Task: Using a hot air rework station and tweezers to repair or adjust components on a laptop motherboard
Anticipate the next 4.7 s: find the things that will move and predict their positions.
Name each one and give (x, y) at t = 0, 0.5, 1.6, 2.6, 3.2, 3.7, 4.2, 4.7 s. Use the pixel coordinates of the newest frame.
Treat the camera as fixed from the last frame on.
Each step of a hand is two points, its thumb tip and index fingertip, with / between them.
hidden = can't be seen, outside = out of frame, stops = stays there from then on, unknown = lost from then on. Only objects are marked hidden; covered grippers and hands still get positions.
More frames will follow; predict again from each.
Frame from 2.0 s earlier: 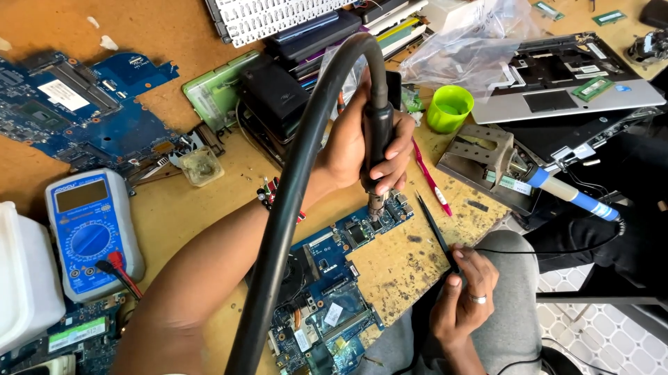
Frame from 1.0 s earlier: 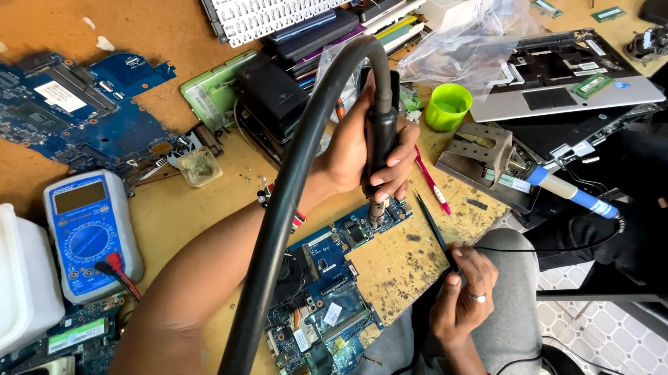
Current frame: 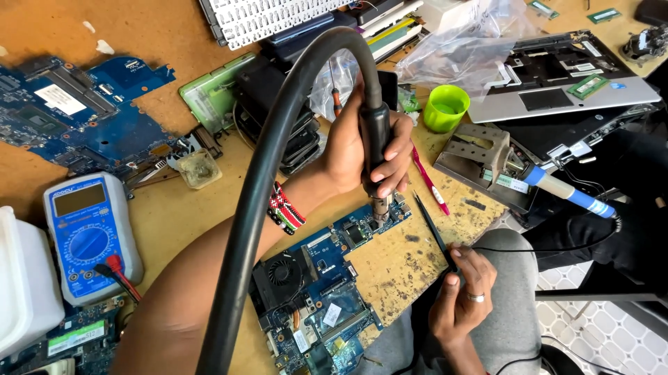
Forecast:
black tweezers: (437, 235) (438, 236) (441, 237) (435, 234) (439, 237) (502, 263) (481, 243) (474, 219)
right hand: (453, 276)/(451, 256) (453, 276)/(451, 256) (456, 275)/(451, 258) (450, 274)/(451, 256) (464, 261)/(462, 256) (539, 283)/(529, 291) (487, 251)/(483, 246) (468, 215)/(475, 214)

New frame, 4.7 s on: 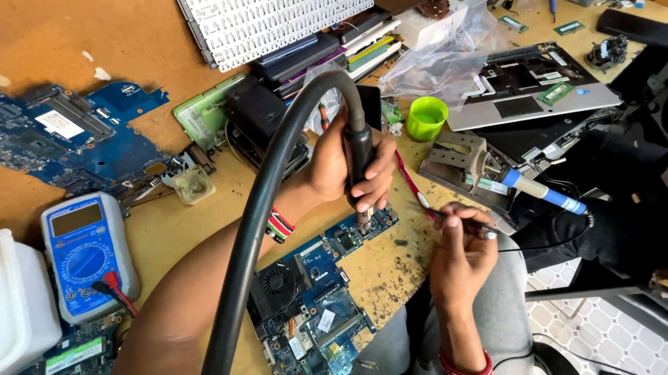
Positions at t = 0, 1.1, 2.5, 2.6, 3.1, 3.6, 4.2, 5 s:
black tweezers: (459, 222) (441, 227) (445, 229) (446, 229) (445, 229) (445, 229) stops
right hand: (453, 218)/(460, 217) (445, 232)/(441, 224) (450, 231)/(445, 223) (449, 231)/(444, 223) (449, 232)/(445, 223) (448, 231)/(444, 223) (448, 231)/(444, 223) (438, 230)/(441, 231)

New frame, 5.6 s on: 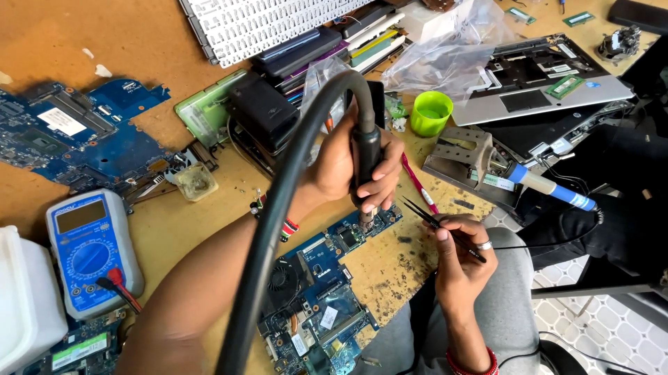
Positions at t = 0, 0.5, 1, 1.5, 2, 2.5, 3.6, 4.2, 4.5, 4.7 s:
black hot air gun with hose: (366, 158) (359, 153) (356, 149) (357, 150) (359, 151) (358, 152) (347, 141) (343, 138) (366, 159) (364, 160)
black tweezers: (444, 229) (422, 242) (412, 244) (412, 245) (411, 245) (411, 246) (434, 241) (419, 225) (434, 223) (436, 222)
left hand: (356, 103)/(373, 176) (348, 97)/(366, 170) (342, 93)/(365, 166) (344, 95)/(367, 166) (344, 95)/(367, 168) (345, 97)/(366, 168) (327, 81)/(357, 162) (318, 77)/(354, 159) (352, 103)/(373, 176) (351, 107)/(373, 176)
right hand: (442, 228)/(444, 229) (424, 243)/(418, 244) (414, 245)/(413, 244) (413, 247)/(410, 246) (412, 247)/(410, 247) (412, 248)/(410, 248) (444, 244)/(440, 240) (426, 237)/(417, 223) (435, 231)/(427, 215) (440, 230)/(430, 213)

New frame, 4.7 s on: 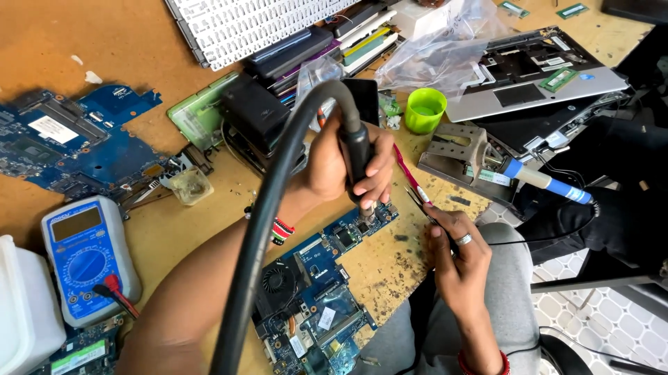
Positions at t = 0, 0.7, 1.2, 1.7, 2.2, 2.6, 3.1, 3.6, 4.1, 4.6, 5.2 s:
black tweezers: (432, 218) (435, 217) (435, 217) (434, 218) (433, 218) (433, 217) (433, 218) (433, 217) (433, 217) (440, 215) (448, 213)
right hand: (437, 226)/(426, 209) (441, 225)/(432, 207) (441, 225)/(432, 208) (440, 224)/(429, 210) (440, 224)/(428, 211) (440, 225)/(429, 210) (440, 225)/(429, 210) (440, 225)/(430, 210) (441, 225)/(430, 210) (441, 224)/(430, 209) (453, 224)/(448, 210)

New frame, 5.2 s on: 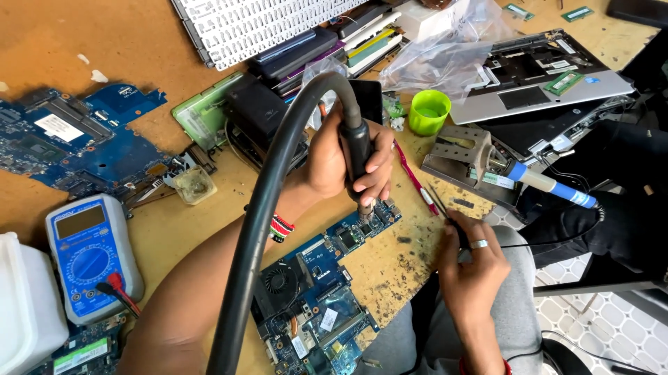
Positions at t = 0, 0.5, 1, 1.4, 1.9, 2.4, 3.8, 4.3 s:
black hot air gun with hose: (356, 152) (364, 166) (398, 152) (391, 200) (375, 205) (384, 189) (449, 225) (434, 185)
left hand: (342, 101)/(366, 169) (356, 110)/(372, 183) (383, 99)/(405, 165) (317, 40)/(370, 85) (367, 292)/(387, 265) (248, 66)/(269, 118) outside/(118, 103) (113, 63)/(208, 94)
right hand: (455, 227)/(450, 213) (454, 228)/(458, 214) (385, 174)/(384, 104) (398, 149)/(383, 171) (373, 155)/(380, 160) (401, 147)/(395, 153) (530, 180)/(506, 183) (520, 145)/(497, 150)

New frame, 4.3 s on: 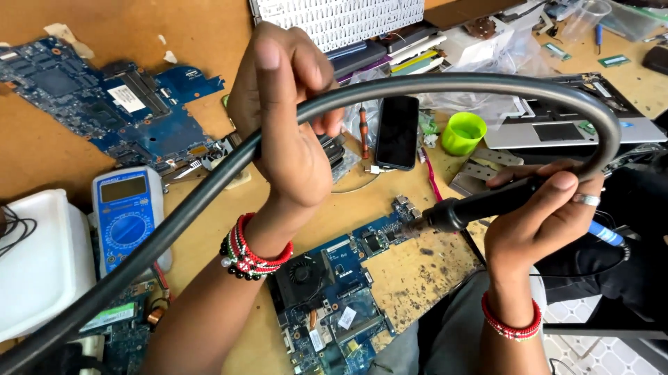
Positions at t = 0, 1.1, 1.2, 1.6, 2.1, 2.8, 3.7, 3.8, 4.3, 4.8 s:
black hot air gun with hose: (497, 200) (516, 195) (514, 196) (496, 198) (483, 200) (481, 201) (485, 203) (485, 204) (491, 206) (493, 207)
left hand: (267, 50)/(314, 88) (329, 67)/(336, 106) (330, 72)/(340, 108) (331, 75)/(338, 109) (325, 76)/(339, 110) (325, 71)/(336, 107) (327, 72)/(337, 107) stops
right hand: (571, 176)/(543, 179) (571, 186)/(537, 183) (571, 188)/(538, 184) (565, 189)/(536, 182) (564, 192)/(538, 186) (555, 195)/(529, 188) (556, 198)/(530, 191) (557, 199)/(529, 191) (564, 199)/(536, 191) (567, 203)/(537, 193)

